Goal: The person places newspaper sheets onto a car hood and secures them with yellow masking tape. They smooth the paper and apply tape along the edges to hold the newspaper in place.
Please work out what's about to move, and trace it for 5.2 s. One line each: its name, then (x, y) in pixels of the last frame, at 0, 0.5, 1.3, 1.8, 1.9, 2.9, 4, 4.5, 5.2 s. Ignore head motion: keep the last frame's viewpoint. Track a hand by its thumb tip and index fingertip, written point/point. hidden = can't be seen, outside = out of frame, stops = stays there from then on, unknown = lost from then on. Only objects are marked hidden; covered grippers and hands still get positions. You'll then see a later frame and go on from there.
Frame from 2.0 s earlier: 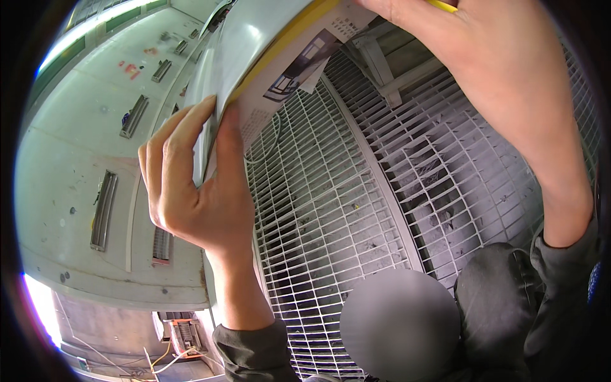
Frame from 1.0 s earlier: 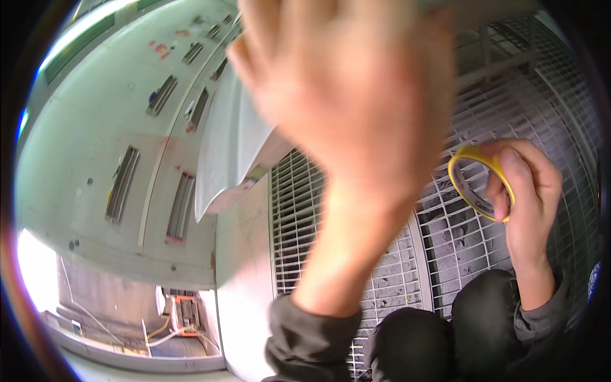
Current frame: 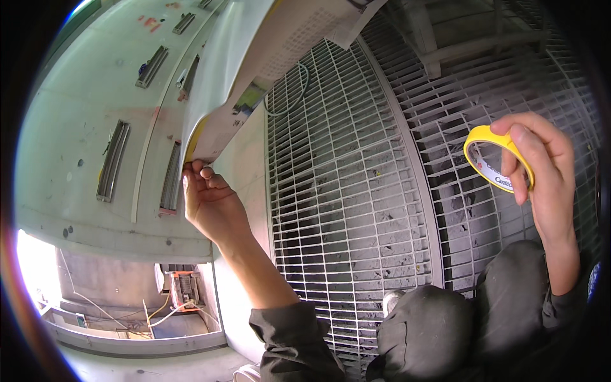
yellow masking tape roll: (497, 159) (485, 168) (358, 122) (320, 83) (319, 88) (437, 218) (175, 282) hidden outside
left hand: (183, 179)/(187, 167) (208, 157)/(215, 156) (222, 164)/(225, 160) (208, 142)/(228, 153) (210, 133)/(246, 145) (285, 134)/(310, 139) (399, 289)/(393, 290) outside unknown
right hand: (518, 127)/(496, 132) (497, 142)/(477, 147) (333, 135)/(335, 125) (279, 82)/(295, 76) (276, 87)/(290, 81) (478, 247)/(430, 199) unknown

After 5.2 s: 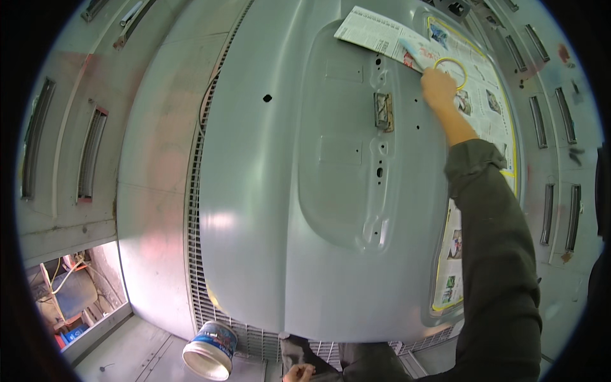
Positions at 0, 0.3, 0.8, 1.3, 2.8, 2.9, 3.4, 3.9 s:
yellow masking tape roll: (450, 74) (499, 116) hidden hidden outside outside outside outside
newspaper sheet with color photos: (416, 54) (453, 87) outside outside outside outside outside outside
left hand: (310, 365)/(312, 365) (299, 361)/(299, 361) outside outside outside outside outside outside
right hand: (425, 79)/(429, 79) (465, 130)/(476, 138) outside outside outside outside outside outside

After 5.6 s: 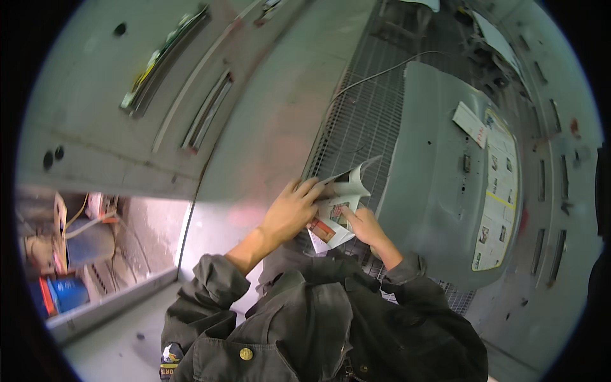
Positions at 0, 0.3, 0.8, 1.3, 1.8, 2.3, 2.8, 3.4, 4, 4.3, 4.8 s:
yellow masking tape roll: hidden (382, 176) (480, 136) (482, 206) (516, 230) (474, 124) (445, 123) (460, 143) (441, 209) (396, 247) (380, 264)
newspaper sheet with color photos: (339, 202) (343, 166) (388, 105) (422, 137) (436, 113) (421, 111) (402, 115) (383, 139) (358, 148) (372, 157) (371, 156)
left hand: (311, 221)/(315, 208) (302, 209)/(302, 204) (347, 168)/(348, 159) (399, 47)/(404, 44) (466, 93)/(473, 91) (428, 74)/(435, 77) (421, 80)/(428, 83) (389, 94)/(394, 97) (374, 80)/(378, 82) (412, 94)/(413, 94) (419, 112)/(425, 107)
right hand: (341, 215)/(345, 223) (367, 176)/(369, 183) (464, 135)/(460, 128) (477, 205)/(476, 202) (482, 201)/(509, 209) (439, 100)/(452, 107) (422, 103)/(428, 114) (433, 115)/(442, 125) (427, 182)/(426, 188) (399, 228)/(389, 233) (387, 246)/(381, 253)

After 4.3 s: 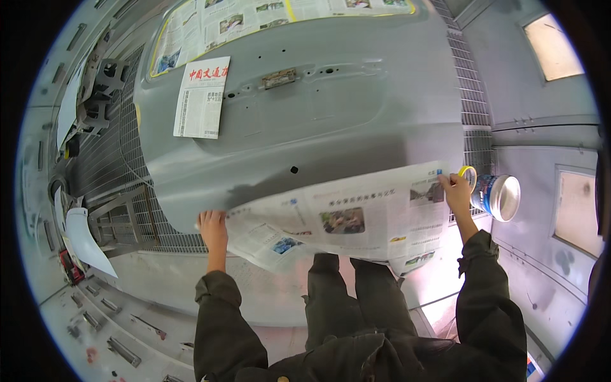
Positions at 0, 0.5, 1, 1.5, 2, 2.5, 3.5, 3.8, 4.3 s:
yellow masking tape roll: (467, 178) (462, 161) (329, 186) (330, 178) (330, 180) (343, 159) (375, 157) (373, 157) (442, 141)
newspaper sheet with color photos: (342, 220) (331, 212) (324, 210) (322, 207) (322, 207) (322, 207) (323, 203) (324, 206) (333, 200)
left hand: (223, 217)/(222, 215) (239, 191)/(225, 187) (265, 190)/(234, 189) (319, 176)/(316, 174) (298, 176)/(295, 178) (213, 181)/(214, 183) (244, 187)/(229, 175) (290, 186)/(280, 167) (311, 193)/(301, 169)
right hand: (440, 176)/(449, 187) (437, 155)/(444, 158) (340, 173)/(329, 164) (334, 179)/(326, 169) (341, 167)/(336, 167) (356, 142)/(348, 144) (379, 137)/(382, 138) (374, 138)/(377, 138) (435, 153)/(432, 142)

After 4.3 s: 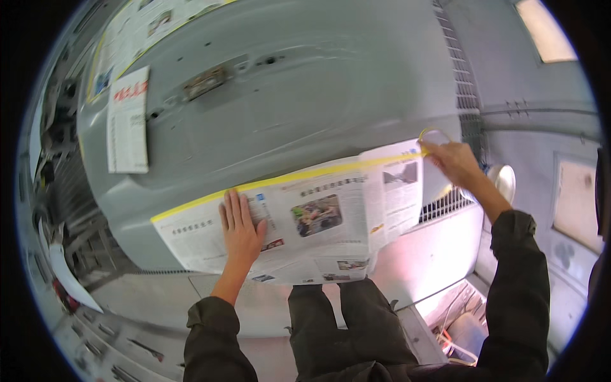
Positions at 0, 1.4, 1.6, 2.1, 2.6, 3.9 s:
yellow masking tape roll: (434, 142) hidden hidden hidden (481, 331) hidden
newspaper sheet with color photos: (301, 218) (300, 210) (303, 207) (290, 212) (322, 269) (491, 108)
left hand: (267, 221)/(249, 196) (395, 185)/(393, 155) (329, 198)/(327, 169) (195, 215)/(177, 203) (322, 307)/(337, 300) (547, 93)/(544, 85)
right hand: (425, 158)/(420, 144) (419, 139)/(428, 137) (419, 137)/(429, 137) (433, 194)/(444, 193) (427, 367)/(436, 355) (568, 82)/(566, 71)

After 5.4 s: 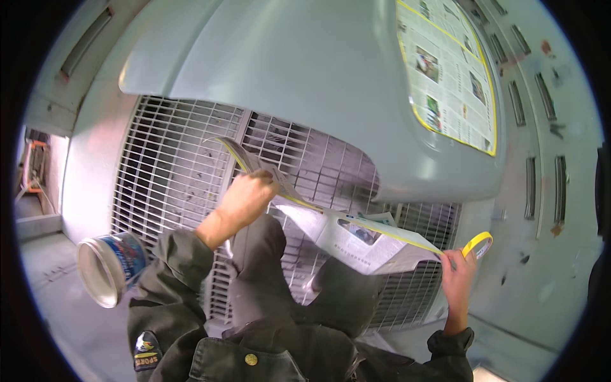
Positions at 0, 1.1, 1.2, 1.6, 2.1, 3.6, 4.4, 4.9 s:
yellow masking tape roll: (477, 245) (472, 255) (475, 262) (480, 298) (490, 287) (475, 299) (423, 316) (401, 319)
newspaper sheet with color photos: (344, 234) (330, 201) (334, 201) (318, 171) (341, 163) (359, 165) (357, 179) (367, 183)
left hand: (267, 191)/(271, 189) (255, 158)/(251, 152) (255, 152)/(250, 147) (246, 114)/(238, 110) (272, 99)/(262, 93) (330, 139)/(335, 115) (346, 158)/(367, 150) (364, 170)/(387, 161)
right hand: (442, 258)/(447, 257) (447, 242)/(448, 244) (451, 249)/(453, 251) (460, 279)/(465, 279) (476, 274)/(477, 276) (461, 284)/(460, 288) (408, 305)/(405, 310) (380, 309)/(380, 315)

